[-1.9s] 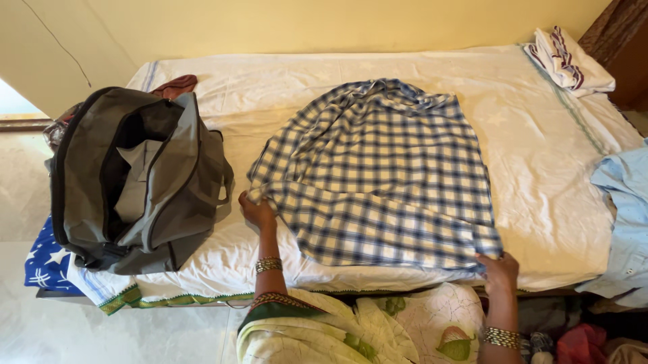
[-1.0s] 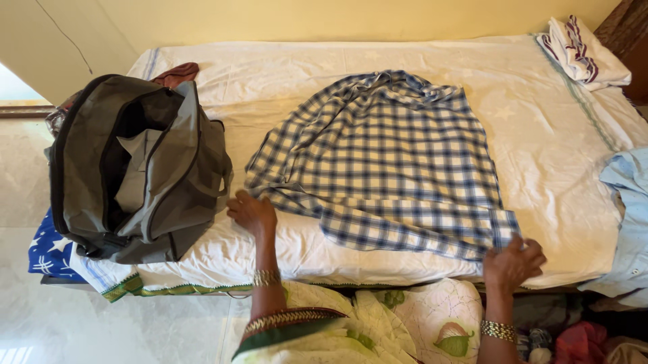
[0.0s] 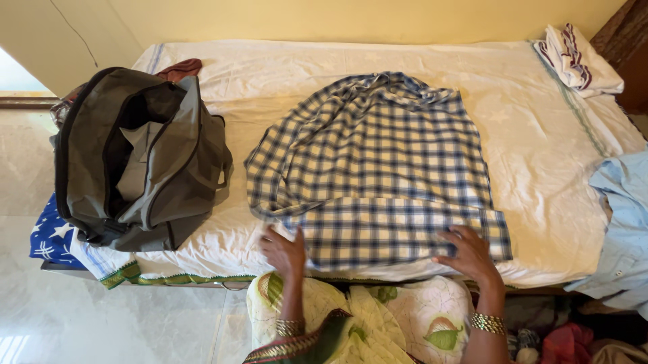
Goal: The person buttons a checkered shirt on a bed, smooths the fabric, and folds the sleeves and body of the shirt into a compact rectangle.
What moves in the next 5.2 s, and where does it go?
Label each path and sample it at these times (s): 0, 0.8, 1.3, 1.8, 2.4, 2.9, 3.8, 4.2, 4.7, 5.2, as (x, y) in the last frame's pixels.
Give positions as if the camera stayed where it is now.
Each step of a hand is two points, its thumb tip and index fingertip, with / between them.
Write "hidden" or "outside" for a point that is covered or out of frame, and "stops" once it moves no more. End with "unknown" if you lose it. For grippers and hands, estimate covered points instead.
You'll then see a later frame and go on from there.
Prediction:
blue and white checkered shirt: (377, 172) (380, 168) (376, 172) (376, 178) (374, 175) (369, 173) (368, 182) (373, 182) (377, 182) (379, 189)
left hand: (294, 230)/(268, 228) (255, 192)/(247, 188) (357, 227)/(346, 200) (294, 198)/(287, 185) (257, 189)/(247, 188) (247, 173)/(231, 174) (228, 176)/(228, 180) (292, 130)/(283, 120) (325, 135)/(324, 138) (345, 118)/(340, 111)
right hand: (433, 256)/(439, 232) (376, 217)/(375, 203) (378, 221)/(377, 199) (464, 195)/(480, 184) (487, 192)/(495, 200) (484, 197)/(503, 205) (480, 172)/(491, 175) (479, 170)/(488, 171) stops

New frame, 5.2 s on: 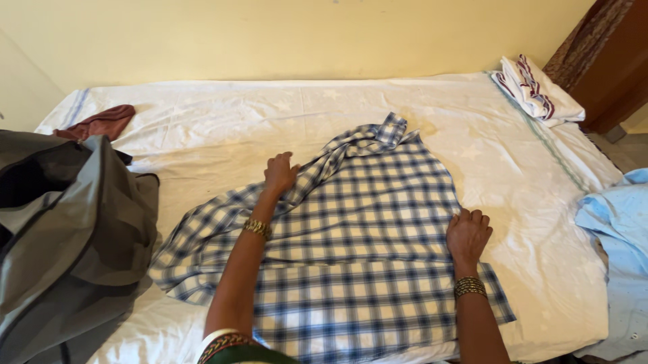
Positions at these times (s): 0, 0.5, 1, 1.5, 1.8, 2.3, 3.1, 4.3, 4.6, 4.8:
blue and white checkered shirt: (344, 243) (342, 238) (345, 264) (346, 256) (340, 261) (336, 264) (338, 263) (340, 262) (336, 265) (335, 267)
left hand: (300, 166)/(293, 158) (282, 139)/(282, 142) (309, 269)/(316, 261) (268, 248)/(248, 243) (253, 245)/(250, 233) (232, 251)/(230, 239) (213, 249)/(206, 235) (203, 239)/(198, 233) (198, 240)/(193, 234) (200, 247)/(193, 240)
right hand: (455, 216)/(463, 215) (457, 216)/(465, 215) (446, 228)/(451, 223) (350, 224)/(358, 204) (390, 221)/(392, 210) (432, 235)/(433, 233) (534, 241)/(538, 237) (383, 194)/(375, 186) (398, 152)/(391, 151) (425, 155)/(422, 153)

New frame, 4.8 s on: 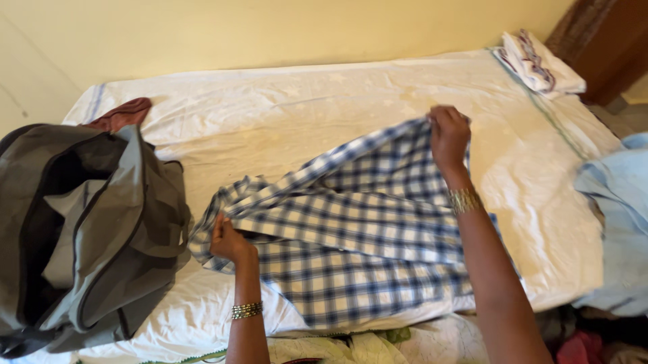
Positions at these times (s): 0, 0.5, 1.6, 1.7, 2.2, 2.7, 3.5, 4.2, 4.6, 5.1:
blue and white checkered shirt: (354, 227) (349, 228) (353, 230) (355, 233) (362, 236) (364, 241) (362, 234) (368, 220) (363, 232) (354, 232)
left hand: (229, 217)/(222, 212) (228, 226)/(223, 217) (228, 227)/(220, 220) (228, 226)/(220, 218) (237, 212)/(227, 206) (218, 215)/(209, 204) (225, 232)/(223, 217) (223, 229)/(220, 218) (223, 230)/(217, 220) (222, 228)/(215, 217)
right hand: (433, 121)/(430, 119) (486, 225)/(487, 222) (501, 237)/(504, 242) (496, 245)/(501, 249) (481, 244)/(495, 246) (526, 199)/(537, 203) (497, 155)/(507, 158) (471, 47)/(482, 46) (510, 145)/(520, 144) (501, 253)/(495, 247)

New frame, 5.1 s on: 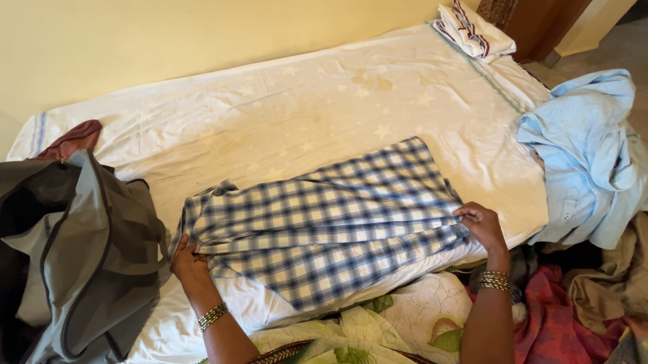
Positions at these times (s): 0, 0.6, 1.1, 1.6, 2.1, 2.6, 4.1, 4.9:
blue and white checkered shirt: (326, 222) (325, 227) (332, 209) (324, 193) (336, 216) (337, 219) (334, 217) (321, 187)
left hand: (195, 242)/(186, 233) (191, 237)/(179, 230) (200, 191)/(190, 176) (162, 168)/(163, 166) (208, 236)/(203, 230) (206, 245)/(200, 236) (280, 298)/(285, 260) (275, 179)/(252, 158)
right hand: (462, 218)/(456, 212) (450, 215)/(448, 206) (444, 86)/(449, 82) (418, 58)/(417, 58) (450, 169)/(447, 163) (458, 183)/(450, 180) (451, 221)/(463, 229) (424, 149)/(441, 139)

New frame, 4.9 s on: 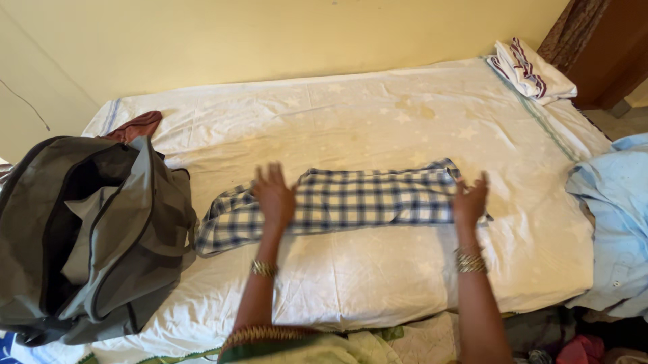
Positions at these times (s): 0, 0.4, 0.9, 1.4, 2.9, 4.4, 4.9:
blue and white checkered shirt: (344, 202) (341, 205) (345, 202) (368, 227) (327, 229) (313, 232) (348, 220)
left hand: (301, 188)/(282, 165) (302, 237)/(288, 211) (323, 227)/(323, 211) (363, 268)/(357, 244) (363, 246)/(341, 213) (242, 244)/(218, 268) (339, 221)/(325, 198)
right hand: (457, 180)/(478, 172) (441, 200)/(462, 188) (464, 204)/(477, 203) (506, 214)/(521, 212) (351, 232)/(360, 207) (351, 232)/(359, 206) (359, 233)/(362, 210)

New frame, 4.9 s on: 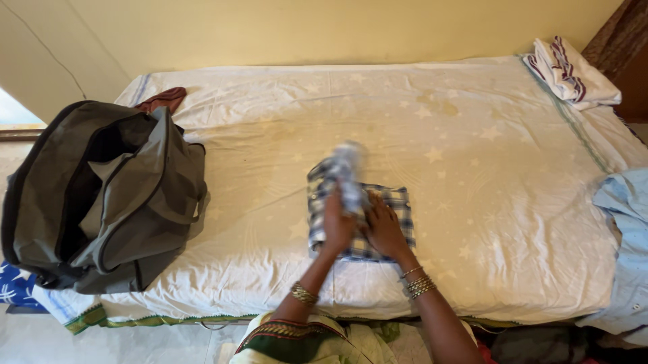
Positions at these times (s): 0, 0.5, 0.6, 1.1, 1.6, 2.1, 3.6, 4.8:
blue and white checkered shirt: (354, 210) (359, 218) (359, 216) (374, 217) (372, 219) (372, 227) (387, 226) (385, 223)
left hand: (344, 210)/(333, 185) (376, 249)/(386, 228) (364, 243)/(372, 220) (363, 238)/(375, 213) (370, 255)/(382, 234) (368, 267)/(387, 249) (365, 249)/(347, 221) (365, 249)/(353, 241)
right hand: (364, 224)/(370, 202) (404, 203)/(399, 199) (395, 207)/(397, 196) (419, 213)/(424, 192) (417, 225)/(419, 208) (374, 199)/(378, 183) (365, 213)/(375, 208) (356, 197)/(367, 195)

